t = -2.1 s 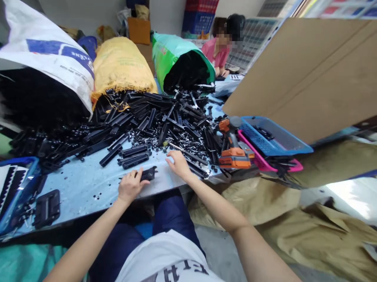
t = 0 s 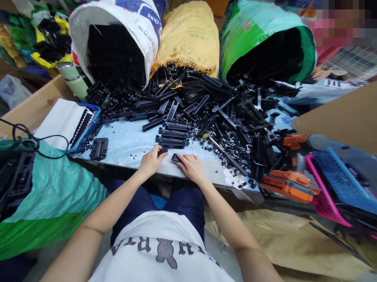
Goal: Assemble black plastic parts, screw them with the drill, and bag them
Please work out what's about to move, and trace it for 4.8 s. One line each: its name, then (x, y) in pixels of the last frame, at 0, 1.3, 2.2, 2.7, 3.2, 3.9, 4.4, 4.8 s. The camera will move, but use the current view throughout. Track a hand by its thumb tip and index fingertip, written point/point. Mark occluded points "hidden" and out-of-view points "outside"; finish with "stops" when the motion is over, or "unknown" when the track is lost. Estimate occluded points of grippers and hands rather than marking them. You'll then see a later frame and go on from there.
black plastic channel piece: (176, 159) (183, 171) (172, 162) (170, 162) (184, 164) (180, 164) (181, 164) (175, 159)
short black plastic clip: (163, 150) hidden (156, 158) (158, 159) (173, 170) (171, 168) (173, 170) hidden
flat black plastic strip: hidden (225, 111) (189, 171) (189, 169) (201, 173) (201, 173) (201, 173) (202, 164)
left hand: (163, 154)/(162, 149) (177, 168)/(188, 163) (185, 177)/(183, 161) (190, 175)/(186, 163) (204, 142)/(203, 144) (167, 155)/(166, 159) (175, 163)/(175, 158) (185, 172)/(186, 159)
right hand: (180, 164)/(178, 155) (223, 119)/(227, 112) (189, 173)/(192, 172) (193, 172)/(196, 170) (210, 155)/(208, 152) (202, 161)/(201, 160) (197, 166)/(194, 168) (213, 155)/(212, 151)

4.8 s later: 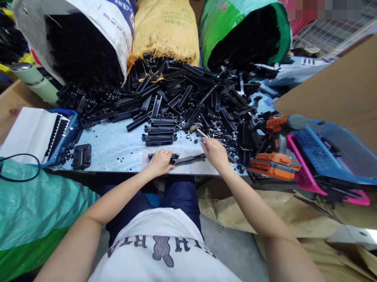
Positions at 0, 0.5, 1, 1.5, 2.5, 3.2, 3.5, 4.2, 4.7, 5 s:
small yellow-headed hammer: (207, 139) (210, 137) (209, 156) (172, 154) (216, 148) stops
black plastic channel piece: (164, 157) (164, 157) (163, 157) (163, 158) (187, 210) (158, 152) stops
flat black plastic strip: (190, 158) (189, 159) (189, 159) (180, 162) hidden hidden hidden hidden hidden hidden
black plastic channel piece: hidden hidden hidden hidden hidden (192, 106) (196, 134) (188, 154) (176, 160) (171, 160)
short black plastic clip: hidden hidden hidden hidden hidden hidden hidden (100, 130) (163, 155) (165, 154)
left hand: (175, 168)/(174, 155) (172, 167)/(173, 156) (172, 167)/(172, 156) (172, 168)/(172, 156) (164, 217)/(182, 195) (146, 145)/(141, 135) (108, 130)/(105, 126) (101, 132)/(97, 132) (167, 157)/(167, 148) (162, 157)/(164, 146)
right hand: (200, 147)/(199, 144) (213, 144)/(212, 142) (213, 169)/(209, 155) (184, 160)/(181, 152) (177, 192)/(164, 181) (188, 105)/(192, 102) (194, 134)/(190, 127) (185, 154)/(186, 147) (174, 154)/(169, 144) (171, 160)/(167, 145)

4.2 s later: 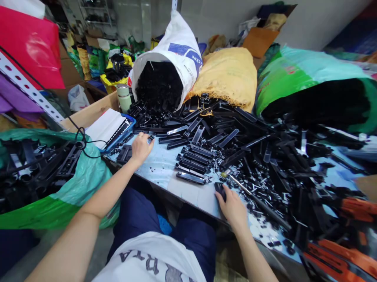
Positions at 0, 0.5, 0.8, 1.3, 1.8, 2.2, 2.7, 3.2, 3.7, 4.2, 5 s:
black plastic channel piece: (220, 191) (210, 192) (206, 190) (197, 193) (197, 190) (191, 185) (186, 188) stops
short black plastic clip: (150, 139) (198, 181) (202, 181) (183, 184) (179, 183) (175, 182) (171, 181) (173, 184) (175, 188) (178, 193) (175, 190)
flat black plastic strip: hidden hidden hidden hidden (299, 162) (253, 176) (201, 202) (212, 207) stops
left hand: (151, 140)/(148, 139) (202, 185)/(203, 177) (199, 183)/(203, 173) (187, 187)/(189, 175) (192, 187)/(196, 188) (188, 186)/(192, 185) (198, 207)/(198, 190) (206, 204)/(207, 191) (229, 179)/(228, 180) (177, 174)/(179, 172) (172, 181)/(178, 179)
right hand: (218, 190)/(220, 183) (210, 185)/(206, 173) (206, 190)/(205, 173) (224, 176)/(223, 167) (303, 176)/(298, 170) (265, 187)/(267, 182) (207, 207)/(210, 205) (226, 191)/(218, 184) (238, 183)/(236, 179) (232, 190)/(234, 188) (201, 194)/(202, 193)

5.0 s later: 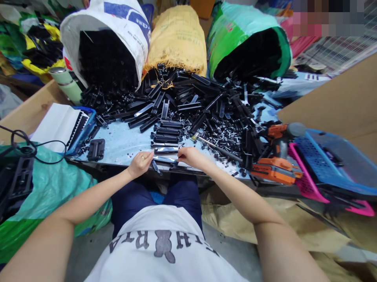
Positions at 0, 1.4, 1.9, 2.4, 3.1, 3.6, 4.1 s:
orange cordless drill: (282, 152) (282, 152) (282, 152) (282, 152) (282, 152) (289, 150) (299, 148)
black plastic channel piece: (166, 159) (169, 162) (171, 159) (174, 168) (178, 167) (169, 160) (165, 160)
left hand: (151, 159)/(155, 155) (168, 172)/(172, 162) (173, 155)/(164, 158) (173, 164)/(165, 168) (179, 177)/(179, 161) (178, 145)/(167, 136) (181, 133)/(171, 125)
right hand: (178, 161)/(178, 160) (180, 171)/(179, 162) (178, 168)/(187, 163) (187, 180)/(194, 172) (229, 144)/(239, 137) unknown

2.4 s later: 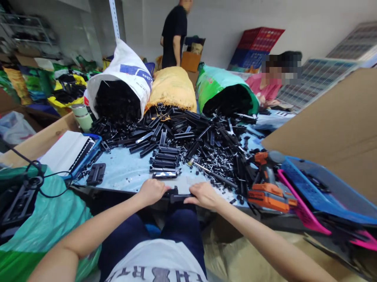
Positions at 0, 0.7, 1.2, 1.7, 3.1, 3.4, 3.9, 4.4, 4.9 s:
orange cordless drill: (269, 179) (269, 179) (273, 176) (278, 173) (171, 136) (167, 139) (164, 147) (161, 155) (185, 146)
black plastic channel piece: (171, 193) (175, 192) (166, 185) (158, 183) stops
left hand: (170, 189)/(162, 193) (176, 203)/(175, 186) (174, 170)/(164, 161) (177, 159)/(168, 152) (183, 165)/(173, 154) (181, 179)/(170, 164) (179, 180)/(169, 165) (179, 181)/(170, 166) (172, 192)/(167, 170)
right hand: (183, 205)/(190, 198) (220, 170)/(228, 163) unknown

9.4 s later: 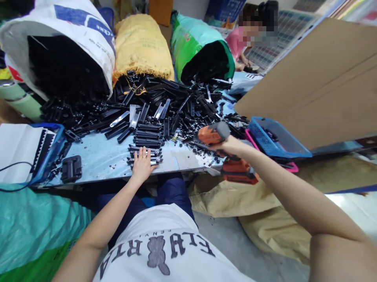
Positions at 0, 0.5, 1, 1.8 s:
orange cordless drill: (227, 150) (246, 134) stops
left hand: (156, 164)/(149, 150) (156, 163)/(149, 150) (141, 164)/(136, 157) (143, 166)/(147, 169)
right hand: (212, 144)/(213, 140) (227, 129)/(229, 129) (235, 126)/(255, 122) (151, 136)/(146, 128)

